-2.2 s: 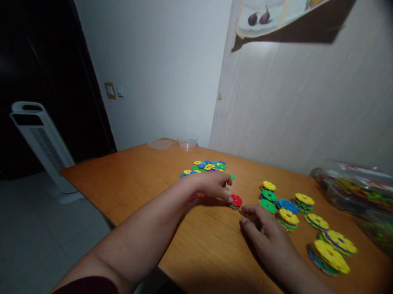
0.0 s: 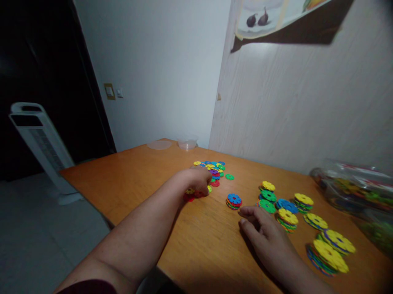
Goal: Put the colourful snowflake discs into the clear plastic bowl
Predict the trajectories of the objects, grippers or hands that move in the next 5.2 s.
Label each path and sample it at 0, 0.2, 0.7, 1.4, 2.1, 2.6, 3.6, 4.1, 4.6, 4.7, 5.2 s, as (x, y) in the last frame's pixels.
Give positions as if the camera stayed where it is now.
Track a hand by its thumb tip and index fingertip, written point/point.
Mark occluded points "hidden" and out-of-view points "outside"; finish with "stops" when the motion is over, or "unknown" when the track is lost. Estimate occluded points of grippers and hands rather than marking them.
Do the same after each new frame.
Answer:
yellow snowflake disc: hidden hidden (206, 188) (232, 195) (231, 196) (231, 196) hidden hidden hidden hidden hidden
lime green snowflake disc: (209, 189) (209, 189) (209, 189) (209, 189) (208, 188) (218, 188) (235, 199) stops
left hand: (205, 196)/(205, 190) (205, 195)/(203, 190) (202, 195)/(200, 190) (232, 204)/(222, 196) (205, 196)/(203, 191) (215, 195)/(212, 190) (229, 200)/(227, 203) (231, 219)/(230, 200) (229, 208)/(225, 203) (230, 208)/(225, 204) (230, 215)/(229, 195)
right hand: (245, 219)/(241, 213) (244, 220)/(241, 213) (244, 220)/(241, 214) (244, 220)/(241, 215) (244, 220)/(241, 216) (245, 219)/(242, 212) (247, 224)/(241, 199) (249, 224)/(246, 218) (249, 222)/(242, 204) (248, 222)/(242, 203) (242, 234)/(235, 231)

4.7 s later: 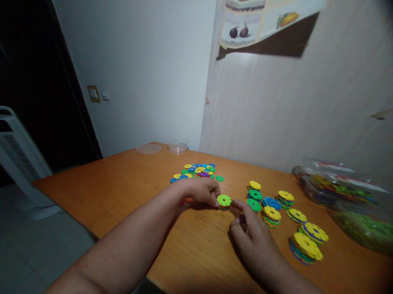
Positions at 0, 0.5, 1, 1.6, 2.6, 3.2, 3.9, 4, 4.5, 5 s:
small stack of mixed-colour snowflake discs: (224, 204) (223, 203) (226, 195) (236, 187) (239, 186) stops
lime green snowflake disc: (224, 200) (224, 199) (227, 192) (236, 184) (240, 183) stops
green snowflake disc: hidden hidden hidden hidden hidden hidden (203, 213) (203, 213) (203, 210) (216, 216)
left hand: (220, 210)/(215, 206) (220, 217)/(219, 197) (226, 208)/(219, 193) (235, 196)/(227, 187) (226, 171)/(215, 168) unknown
right hand: (237, 222)/(230, 204) (231, 234)/(224, 233) (229, 244)/(218, 242) (228, 246)/(214, 237) (226, 247)/(212, 236) (229, 243)/(216, 237) (224, 231)/(218, 226) (222, 231)/(217, 222) (201, 213)/(211, 207) (215, 216)/(222, 220)

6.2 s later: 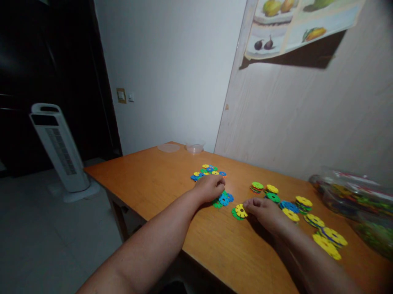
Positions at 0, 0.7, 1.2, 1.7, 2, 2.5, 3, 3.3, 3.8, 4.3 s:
yellow snowflake disc: (236, 201) (238, 211) hidden hidden hidden (236, 212) hidden hidden hidden hidden
light blue snowflake disc: (224, 200) (224, 200) (224, 200) (224, 200) (224, 199) (232, 196) (236, 210) (236, 209) (235, 209) hidden
green snowflake disc: (217, 204) (217, 204) (217, 204) (217, 204) (217, 204) (217, 204) (218, 203) (218, 203) (217, 202) (232, 203)
left hand: (222, 187)/(224, 188) (223, 202)/(221, 195) (222, 200)/(220, 196) (216, 186)/(216, 187) (217, 189)/(219, 190) (220, 190)/(223, 190) (219, 205)/(213, 202) (219, 207)/(212, 200) (219, 208)/(212, 200) (233, 198)/(230, 193)

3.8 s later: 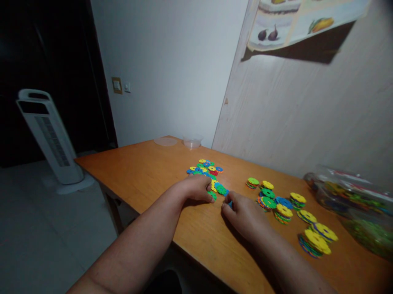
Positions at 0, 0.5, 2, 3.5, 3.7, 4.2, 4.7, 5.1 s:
green snowflake disc: (212, 196) (227, 198) (232, 206) hidden hidden hidden hidden hidden
green snowflake disc: (220, 189) hidden (230, 188) (231, 204) (232, 203) hidden hidden hidden
blue snowflake disc: (226, 193) (226, 193) (226, 193) (227, 194) (228, 193) (232, 189) (233, 202) hidden
left hand: (214, 203)/(208, 195) (229, 193)/(225, 188) (226, 190)/(228, 192) (228, 198)/(223, 191) (228, 197)/(224, 190) (231, 188)/(228, 185) (215, 185)/(215, 184) (215, 199)/(208, 192)
right hand: (227, 205)/(227, 207) (226, 203)/(229, 195) (236, 190)/(233, 190) (229, 205)/(235, 206) (229, 206)/(235, 206) (229, 199)/(233, 188) (232, 205)/(237, 206) (231, 201)/(234, 194)

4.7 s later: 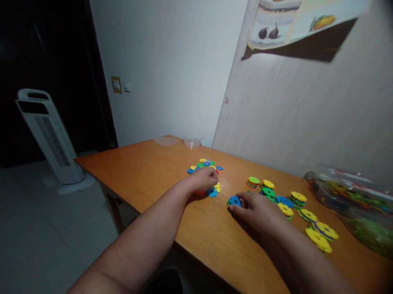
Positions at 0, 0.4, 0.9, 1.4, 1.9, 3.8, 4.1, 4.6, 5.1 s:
light blue snowflake disc: (212, 193) (214, 192) (229, 195) (234, 202) hidden hidden hidden hidden hidden
yellow snowflake disc: (217, 187) (217, 187) (219, 186) (220, 185) (221, 184) (234, 202) hidden hidden hidden
yellow snowflake disc: hidden hidden hidden (218, 189) (218, 189) (232, 191) (234, 201) stops
left hand: (216, 184)/(216, 183) (215, 198)/(209, 191) (232, 190)/(226, 186) (217, 185)/(215, 181) (216, 185)/(214, 185) (233, 197)/(229, 190) (230, 197)/(233, 193) (228, 196)/(231, 194) (207, 175)/(207, 171)
right hand: (233, 204)/(238, 205) (232, 200)/(234, 193) (227, 200)/(228, 190) (233, 207)/(238, 199) (233, 198)/(236, 191) (248, 188)/(246, 183) (249, 195)/(246, 194) (243, 197)/(240, 197) (247, 195)/(244, 192)

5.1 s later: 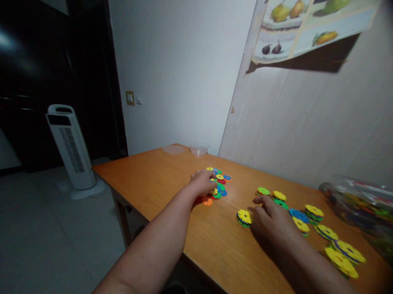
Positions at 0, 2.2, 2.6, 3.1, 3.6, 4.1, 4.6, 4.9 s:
purple snowflake disc: hidden hidden (214, 190) (227, 193) (244, 213) stops
left hand: (214, 185)/(215, 180) (227, 183)/(225, 180) (214, 195)/(211, 190) (229, 200)/(229, 189) (249, 219)/(250, 203) (241, 213)/(244, 211) (216, 171)/(217, 171) (206, 165)/(206, 164)
right hand: (257, 206)/(253, 203) (247, 217)/(251, 215) (248, 209)/(250, 203) (249, 207)/(248, 198) (263, 206)/(258, 199) (253, 211)/(250, 210) (249, 206)/(251, 213) (218, 236)/(222, 246)

